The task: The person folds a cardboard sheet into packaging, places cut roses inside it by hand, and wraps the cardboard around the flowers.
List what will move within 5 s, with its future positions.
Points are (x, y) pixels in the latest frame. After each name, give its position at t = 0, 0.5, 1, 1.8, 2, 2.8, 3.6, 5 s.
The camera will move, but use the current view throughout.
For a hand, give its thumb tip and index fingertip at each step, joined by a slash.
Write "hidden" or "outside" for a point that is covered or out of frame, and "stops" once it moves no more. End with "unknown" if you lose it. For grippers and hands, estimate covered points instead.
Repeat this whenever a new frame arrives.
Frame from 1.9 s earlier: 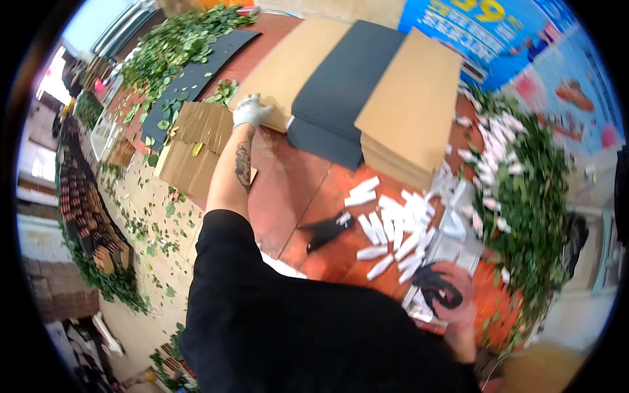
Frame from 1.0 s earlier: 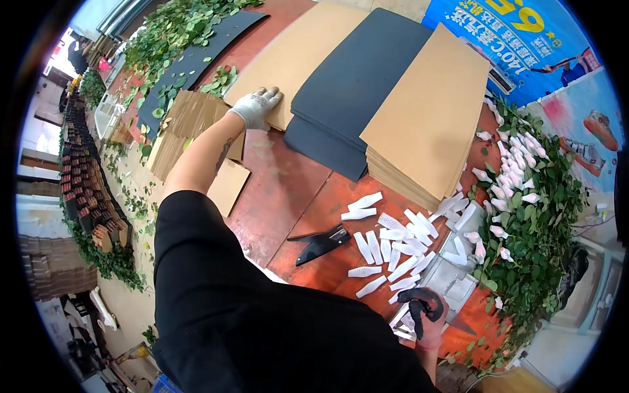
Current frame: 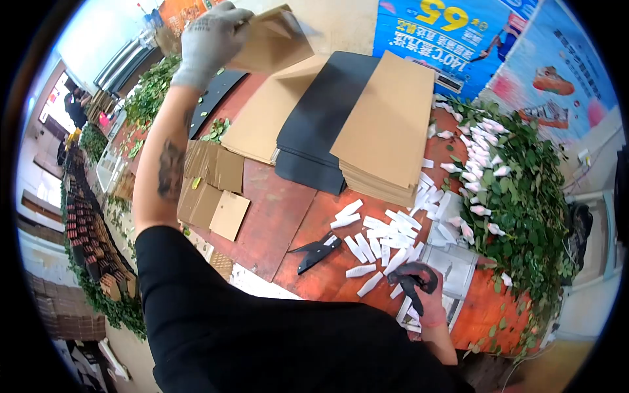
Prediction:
large brown corrugated cardboard sheet: (272, 41) (377, 175) (388, 228) (505, 356) (521, 308) (462, 286) (464, 275) (450, 291)
small rectangular cardboard piece: (229, 215) (229, 215) (229, 215) (229, 215) (229, 215) (229, 215) (233, 205) (450, 277)
left hand: (247, 25)/(251, 20) (403, 276)/(406, 262) (375, 193)/(374, 152) outside/(453, 382) (434, 368)/(442, 352) (461, 296)/(457, 297) (243, 219)/(221, 204) (423, 294)/(426, 285)
right hand: (404, 282)/(402, 272) (411, 253)/(402, 240) (415, 358)/(407, 343) unknown

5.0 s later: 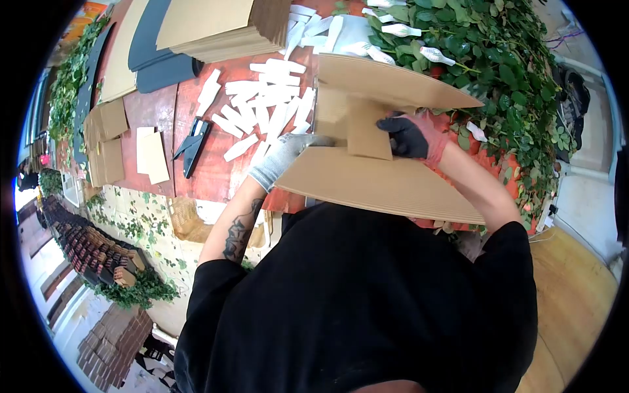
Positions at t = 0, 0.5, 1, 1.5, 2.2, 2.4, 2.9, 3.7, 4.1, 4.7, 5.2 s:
large brown corrugated cardboard sheet: (378, 147) (370, 161) (381, 122) (406, 122) (392, 152) (395, 154) (392, 137) (390, 141) (389, 154) (402, 157) (402, 157)
small rectangular cardboard piece: (370, 128) (394, 154) (396, 72) (425, 149) (385, 147) (381, 142) (370, 136) (364, 140) (362, 146) (372, 140) (372, 140)
left hand: (321, 160)/(328, 144) (320, 162)/(328, 148) (319, 159)/(331, 148) (355, 171)/(361, 152) (347, 186)/(354, 175) (352, 190)/(356, 175) (339, 166)/(347, 157) (319, 139)/(332, 135) (325, 174)/(339, 168) unknown
right hand: (376, 124)/(376, 130) (433, 155)/(418, 116) (441, 86)/(430, 51) (446, 143)/(431, 150) (398, 147)/(394, 146) (393, 140)/(397, 145) (388, 136)/(395, 135) (385, 168)/(369, 139) (382, 170)/(356, 149) unknown

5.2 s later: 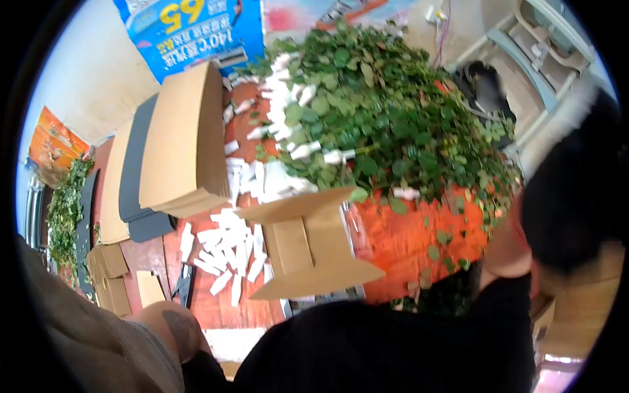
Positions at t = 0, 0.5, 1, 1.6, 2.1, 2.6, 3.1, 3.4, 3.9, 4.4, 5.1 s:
single rose with white net sleeve: (406, 194) (406, 194) (374, 192) (490, 137) (365, 188) (360, 201) stops
bunch of leafy roses with netted buds: hidden hidden hidden hidden (327, 135) (327, 135) (324, 133) (328, 122) (326, 133) (314, 114) (310, 34)
left hand: (152, 294)/(121, 231) (329, 134)/(334, 123) (291, 144)/(299, 138) (197, 185)/(202, 177) (215, 191)/(220, 182) (191, 233)/(194, 223) (189, 232)/(193, 224) (191, 234)/(193, 226) (201, 233)/(204, 226) (198, 236)/(201, 230) (201, 226)/(203, 222)
right hand: (507, 141)/(505, 108) (418, 197)/(418, 193) (395, 195)/(389, 180) (474, 138)/(482, 132) (391, 189)/(385, 179) (333, 127)/(325, 104) (335, 124)/(329, 105) (340, 109)/(336, 95) (343, 114)/(335, 105) (329, 107)/(315, 99) (306, 12)/outside

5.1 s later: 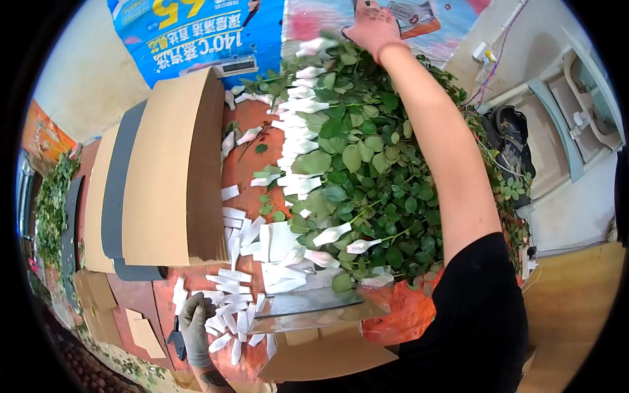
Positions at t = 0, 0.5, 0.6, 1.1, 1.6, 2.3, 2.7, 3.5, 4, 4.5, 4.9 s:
bunch of leafy roses with netted buds: (344, 54) (349, 119) (349, 118) (347, 103) (403, 63) (455, 118) (462, 130) (555, 157) (601, 193) hidden (512, 260)
left hand: (198, 305)/(200, 296) (210, 306)/(211, 296) (212, 305)/(212, 296) (212, 303)/(212, 293) (190, 303)/(190, 283) (523, 165)/(505, 127) (532, 173)/(514, 126) (396, 166)/(390, 145) (293, 154)/(289, 141) (294, 179)/(296, 155) (230, 240)/(230, 205)
right hand: (352, 30)/(356, 9) (364, 137)/(351, 111) (360, 136)/(350, 109) (372, 109)/(372, 95) (450, 78)/(464, 47) (520, 151)/(506, 119) (531, 211)/(561, 143) (590, 176)/(588, 167) unknown

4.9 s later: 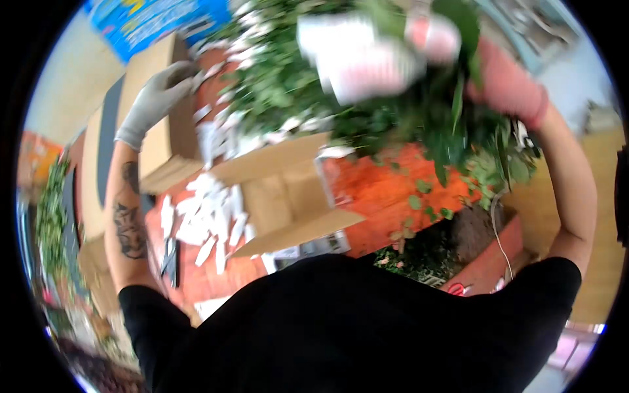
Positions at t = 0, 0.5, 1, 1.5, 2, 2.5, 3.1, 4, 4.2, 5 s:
bunch of leafy roses with netted buds: (432, 88) (311, 196) (318, 183) (336, 178) (338, 183) (332, 184) (338, 181) (336, 181) (328, 183) (329, 182)
bare pink rose head: (444, 168) (444, 168) (444, 168) (447, 150) (480, 64) (362, 27) (362, 27) (362, 27) hidden hidden
few leafy rose stems with netted buds: hidden (339, 110) (339, 110) (339, 110) (339, 110) (336, 121) (335, 85) (320, 53) (341, 42) (354, 49)
left hand: (193, 79)/(194, 70) (236, 223)/(235, 199) (260, 204)/(256, 176) (276, 211)/(284, 177) (286, 204)/(292, 187) (287, 202)/(292, 186) (286, 203)/(290, 186) (279, 206)/(284, 180) (270, 212)/(268, 183) (275, 207)/(270, 177)
right hand: (448, 76)/(436, 37) (306, 198)/(291, 173) (346, 201)/(330, 176) (442, 154)/(447, 154) (472, 60)/(468, 61) (360, 144)/(356, 134) (378, 76)/(371, 68) (343, 59)/(345, 54) (368, 59)/(367, 41) (385, 31)/(385, 22)

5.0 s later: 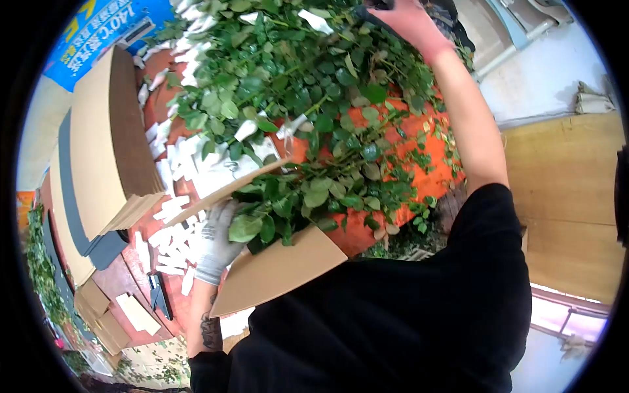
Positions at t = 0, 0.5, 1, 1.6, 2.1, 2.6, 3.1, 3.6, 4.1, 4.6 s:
bunch of leafy roses with netted buds: (305, 196) (313, 193) (315, 181) (273, 213) (268, 210) (276, 209) (302, 188) (301, 185) (277, 198) (276, 202)
left hand: (249, 233)/(238, 202) (252, 237)/(249, 206) (254, 245)/(250, 214) (226, 229)/(221, 218) (237, 248)/(225, 220) (234, 246)/(221, 224) (244, 235)/(238, 217) (233, 220)/(231, 209) (231, 213)/(226, 208) (237, 237)/(227, 221)
right hand: (369, 11)/outside (368, 225)/(359, 220) (380, 174)/(372, 165) (285, 228)/(255, 201) (270, 200)/(257, 180) (265, 204)/(256, 185) (279, 200)/(270, 191) (287, 202)/(274, 188) (262, 231)/(250, 220) (276, 233)/(269, 223)

